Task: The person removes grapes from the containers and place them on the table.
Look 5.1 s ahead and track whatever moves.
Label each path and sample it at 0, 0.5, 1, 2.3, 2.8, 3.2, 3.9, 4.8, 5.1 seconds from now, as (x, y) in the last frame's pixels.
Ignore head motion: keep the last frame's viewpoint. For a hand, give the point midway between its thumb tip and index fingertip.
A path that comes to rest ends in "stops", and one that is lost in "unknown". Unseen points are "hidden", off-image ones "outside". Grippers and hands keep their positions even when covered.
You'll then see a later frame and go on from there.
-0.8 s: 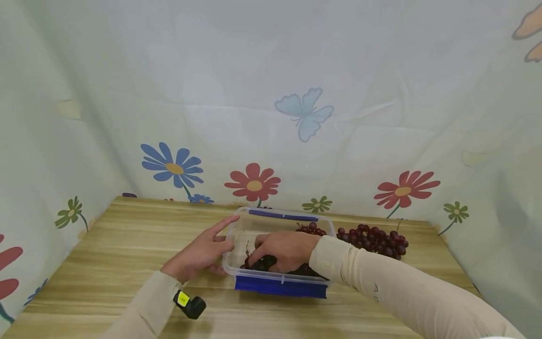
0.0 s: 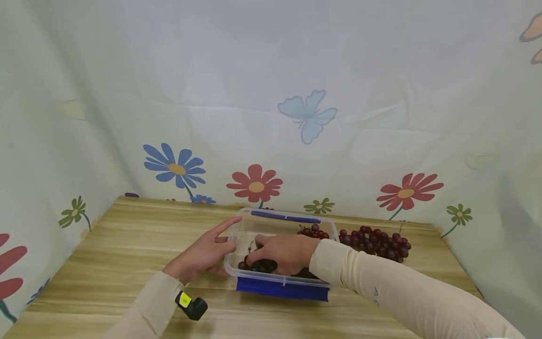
dark purple grape bunch: (264, 266) (265, 267) (268, 264) (281, 254) (291, 250) (298, 249) (315, 240) (335, 234) (340, 235)
right hand: (254, 268) (257, 267) (262, 263) (275, 252) (286, 245) (292, 246) (310, 238) (327, 233) (332, 233)

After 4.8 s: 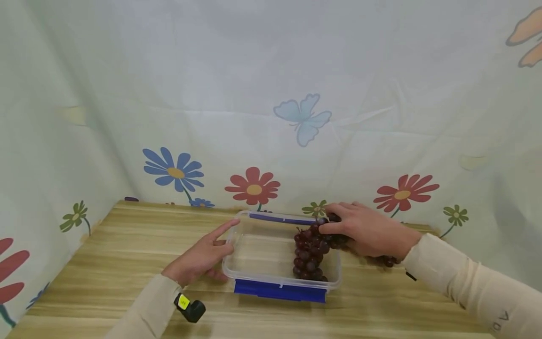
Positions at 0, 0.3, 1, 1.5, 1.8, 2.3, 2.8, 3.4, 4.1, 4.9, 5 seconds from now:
dark purple grape bunch: (332, 235) (337, 236) (350, 235) (357, 235) (359, 235) (363, 238) (363, 240) (362, 244) (361, 249) (361, 252) (361, 254)
right hand: (324, 234) (329, 234) (342, 230) (348, 231) (353, 231) (358, 234) (356, 239) (354, 245) (352, 250) (353, 253) (352, 254)

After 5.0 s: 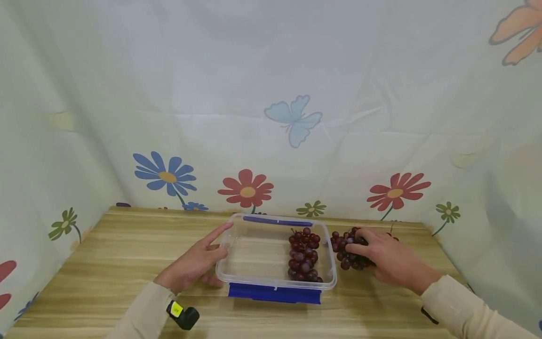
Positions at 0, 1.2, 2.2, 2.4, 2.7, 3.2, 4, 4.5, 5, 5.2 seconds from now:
dark purple grape bunch: (356, 253) (352, 261) (353, 262) (353, 261) (350, 265) stops
right hand: (347, 254) (340, 266) (339, 266) (339, 265) (337, 260) (330, 246) (310, 239) (297, 237) (295, 245) (297, 255)

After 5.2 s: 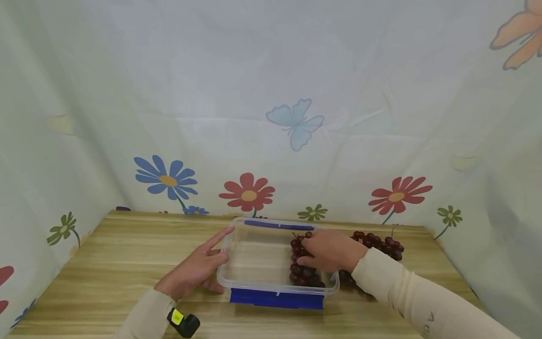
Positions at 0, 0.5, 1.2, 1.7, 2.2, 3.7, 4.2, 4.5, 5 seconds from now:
red grape bunch: (305, 261) (304, 259) (296, 260) (289, 262) (283, 264) (283, 263) (286, 257) (288, 254) (291, 249)
right hand: (299, 259) (287, 262) (279, 254) (275, 261) (267, 265) (269, 267) (274, 260) (277, 258) (278, 254)

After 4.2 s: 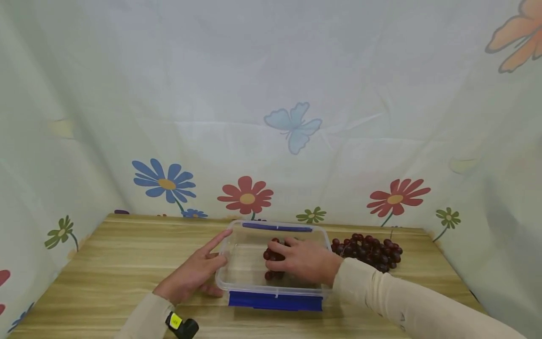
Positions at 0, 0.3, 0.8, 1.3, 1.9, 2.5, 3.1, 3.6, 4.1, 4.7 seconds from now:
red grape bunch: (285, 260) (287, 257) (289, 252) (301, 246) (324, 250) (340, 263) (350, 277) (362, 286) (356, 298) (350, 302)
right hand: (272, 263) (275, 261) (276, 257) (289, 250) (313, 256) (323, 270) (337, 281) (351, 289) (343, 302) (332, 308)

